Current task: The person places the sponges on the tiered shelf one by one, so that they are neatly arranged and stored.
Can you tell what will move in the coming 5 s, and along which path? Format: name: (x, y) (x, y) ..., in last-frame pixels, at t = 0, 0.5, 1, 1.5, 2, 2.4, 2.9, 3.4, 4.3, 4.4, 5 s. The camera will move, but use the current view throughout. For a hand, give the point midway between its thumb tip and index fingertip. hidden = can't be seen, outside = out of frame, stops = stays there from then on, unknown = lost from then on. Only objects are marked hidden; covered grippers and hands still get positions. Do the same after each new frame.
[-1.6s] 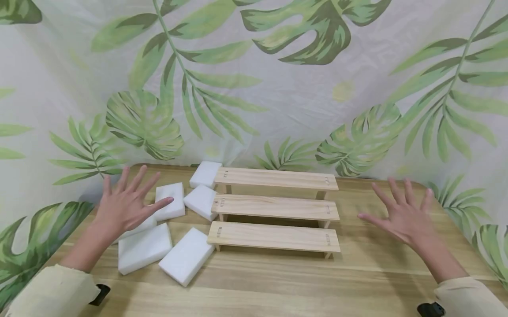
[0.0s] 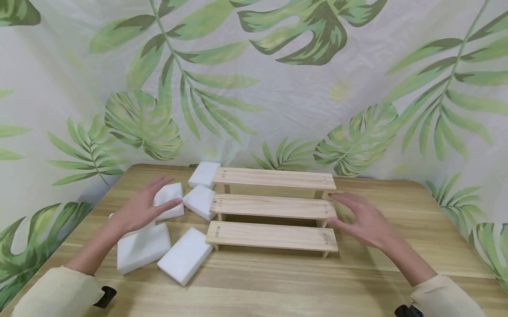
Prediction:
white rectangular sponge: (133, 228) (133, 228) (133, 228) (133, 228) (130, 224) (130, 223) (129, 220) (129, 212) (159, 195) (163, 193) (174, 185)
left hand: (169, 189) (153, 191) (139, 204) (131, 214) (133, 220) (132, 219) (129, 215) (127, 207) (155, 193) (159, 190) (172, 183)

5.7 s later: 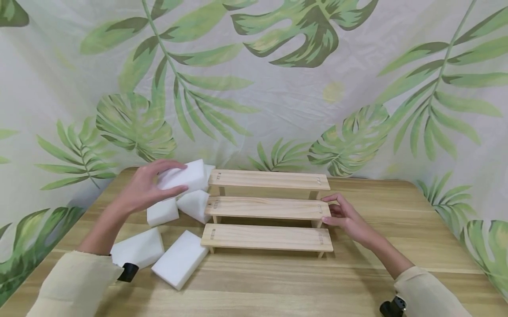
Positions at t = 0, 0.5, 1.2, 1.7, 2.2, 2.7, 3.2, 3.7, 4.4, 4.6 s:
white rectangular sponge: (183, 178) (199, 174) (221, 174) (233, 172) (248, 172) (263, 173) (276, 170) (287, 171) (297, 172) (298, 174)
left hand: (180, 178) (195, 174) (216, 174) (228, 173) (243, 173) (257, 174) (269, 171) (280, 171) (291, 173) (291, 174)

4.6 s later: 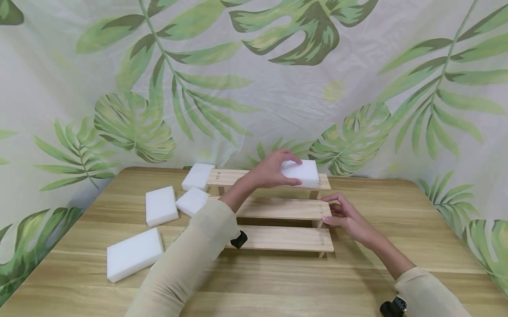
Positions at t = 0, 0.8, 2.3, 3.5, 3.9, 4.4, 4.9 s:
left hand: (291, 174) (292, 174) (291, 173) (243, 180) (218, 184) (186, 190) (162, 201)

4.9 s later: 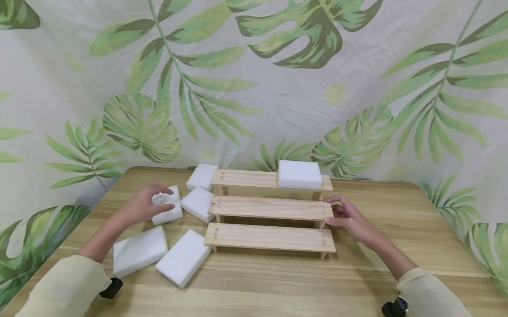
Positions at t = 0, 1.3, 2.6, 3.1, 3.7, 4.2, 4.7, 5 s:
white rectangular sponge: (167, 205) (156, 202) (159, 200) (162, 194) (173, 187) (181, 180) (187, 170) (195, 167)
left hand: (167, 199) (147, 205) (145, 204) (148, 198) (158, 190) (164, 182) (169, 173) (175, 172)

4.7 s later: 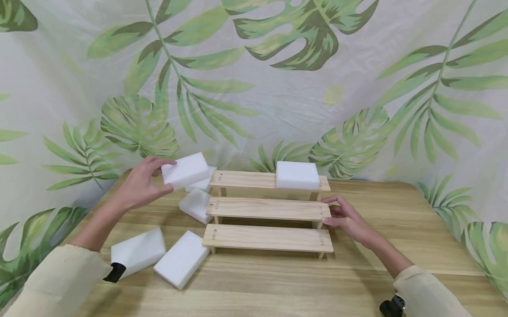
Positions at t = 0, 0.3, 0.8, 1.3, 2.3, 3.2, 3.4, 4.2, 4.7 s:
white rectangular sponge: (186, 172) (193, 168) (212, 166) (226, 169) (243, 171) (250, 173) stops
left hand: (167, 175) (173, 174) (191, 170) (203, 170) (221, 170) (227, 174) (227, 174) (229, 174) (223, 172)

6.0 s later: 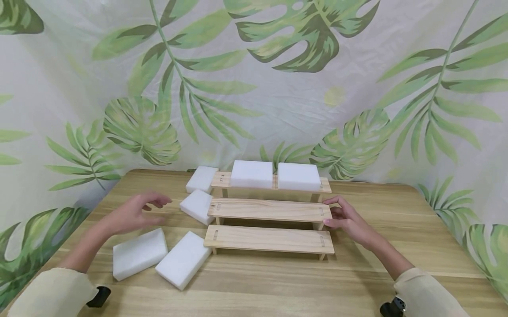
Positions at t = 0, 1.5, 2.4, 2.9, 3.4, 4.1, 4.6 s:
white rectangular sponge: (140, 254) (160, 224) (161, 223) (160, 222) (160, 216) (158, 213) (164, 207)
left hand: (162, 210) (160, 208) (154, 223) (150, 225) (149, 218) (148, 215) (151, 209)

